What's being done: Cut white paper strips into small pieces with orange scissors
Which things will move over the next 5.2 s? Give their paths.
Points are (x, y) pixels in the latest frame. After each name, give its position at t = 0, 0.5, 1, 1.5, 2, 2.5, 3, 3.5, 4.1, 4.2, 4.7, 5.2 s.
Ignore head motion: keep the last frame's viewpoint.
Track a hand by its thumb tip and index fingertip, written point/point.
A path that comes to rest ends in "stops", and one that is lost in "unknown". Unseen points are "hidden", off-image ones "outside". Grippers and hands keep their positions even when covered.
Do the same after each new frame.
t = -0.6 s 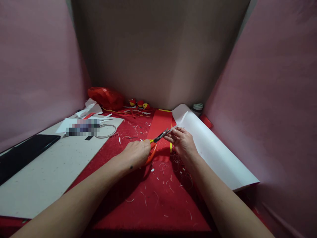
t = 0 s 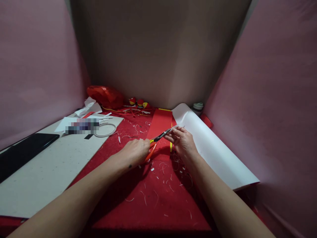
orange-handled scissors: (154, 141) (153, 142) (153, 142) (153, 142) (154, 142) (154, 142) (154, 142) (153, 142) (155, 143) (155, 143) (155, 143) (145, 122)
left hand: (150, 150)/(146, 149) (150, 156)/(147, 152) (149, 154)/(147, 150) (150, 157)/(147, 152) (152, 153)/(147, 150) (150, 157)/(147, 152) (150, 155)/(148, 150) (151, 159)/(149, 151) (153, 156)/(150, 153) (152, 155)/(150, 153) (152, 157)/(150, 152) (146, 134)/(145, 133)
right hand: (172, 130)/(177, 130) (171, 129)/(175, 130) (171, 130)/(174, 130) (168, 132)/(170, 132) (168, 132)/(171, 132) (172, 129)/(176, 130) (170, 130)/(173, 132) (168, 132)/(170, 132) (172, 130)/(175, 130) (172, 129)/(176, 130) (169, 131)/(172, 132) (172, 129)/(174, 130)

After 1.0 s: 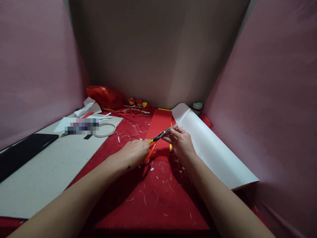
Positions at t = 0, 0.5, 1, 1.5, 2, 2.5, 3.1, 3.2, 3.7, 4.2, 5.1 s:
orange-handled scissors: (153, 141) (153, 142) (153, 142) (153, 142) (154, 142) (153, 142) (155, 143) (155, 143) (154, 143) (144, 122) (144, 131)
left hand: (149, 154)/(146, 150) (150, 157)/(147, 152) (151, 153)/(147, 149) (149, 156)/(147, 151) (149, 155)/(148, 150) (151, 159)/(149, 151) (152, 156)/(150, 153) (152, 155)/(149, 153) (152, 157)/(150, 152) (145, 134)/(145, 133) (147, 145)/(146, 141)
right hand: (170, 130)/(173, 130) (167, 131)/(170, 131) (168, 132)/(171, 132) (172, 129)/(175, 130) (170, 130)/(172, 132) (167, 132)/(169, 132) (171, 130)/(174, 130) (171, 129)/(175, 130) (169, 130)/(172, 131) (172, 129)/(174, 129) (182, 125)/(184, 125)

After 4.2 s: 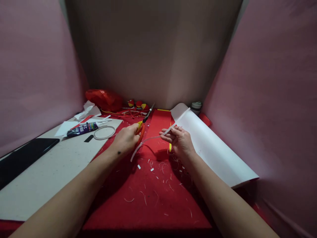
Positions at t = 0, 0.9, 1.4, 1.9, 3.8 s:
orange-handled scissors: (143, 123) (143, 132) (144, 132) hidden hidden
long white paper strip: (167, 132) (165, 133) (158, 136) (154, 140) (189, 128)
left hand: (144, 135)/(144, 134) (147, 146)/(146, 142) (150, 146)/(148, 142) unknown
right hand: (170, 129)/(172, 129) (180, 125)/(182, 125) (164, 133)/(165, 134) (162, 137)/(162, 138) (188, 121)/(185, 120)

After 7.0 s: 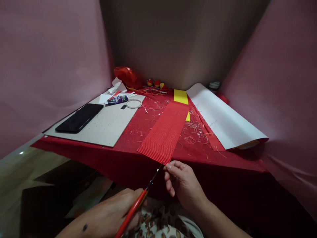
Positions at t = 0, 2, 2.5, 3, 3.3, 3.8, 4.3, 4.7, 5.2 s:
orange-handled scissors: (145, 192) hidden (150, 184) (145, 191) (144, 196) (149, 193) (148, 194) (151, 194) (149, 196)
red corrugated paper sheet: (166, 132) (164, 132) (165, 133) (165, 135) (164, 137) (163, 139) (164, 140) stops

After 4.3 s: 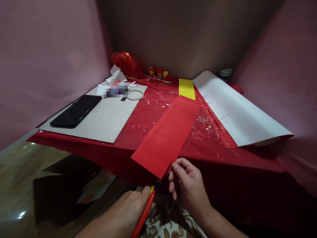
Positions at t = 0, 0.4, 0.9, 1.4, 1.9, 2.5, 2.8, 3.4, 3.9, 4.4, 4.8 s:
orange-handled scissors: (153, 192) (155, 192) (153, 193) (155, 195) (158, 199) (157, 199) (160, 200) (158, 200) (161, 203) (160, 203) (161, 208)
red corrugated paper sheet: (168, 136) (168, 136) (170, 137) (170, 139) (169, 139) (171, 141) (171, 140) (173, 141) (171, 142) (172, 143) (170, 146)
left hand: (151, 207)/(149, 208) (150, 214)/(153, 204) (145, 213)/(148, 205) (145, 212)/(151, 200) (153, 204)/(157, 198) (153, 204)/(156, 204) (160, 204)/(164, 199) (156, 207)/(160, 198) (166, 204)/(164, 196) (165, 199)/(169, 202) (164, 209)/(163, 199)
right hand: (172, 163)/(173, 169) (174, 165)/(173, 172) (174, 165)/(174, 172) (177, 166)/(176, 173) (178, 167)/(176, 173) (182, 163)/(180, 170) (181, 165)/(179, 172) (183, 163)/(181, 171) (183, 167)/(180, 173) (184, 164)/(182, 171) (184, 168)/(181, 174)

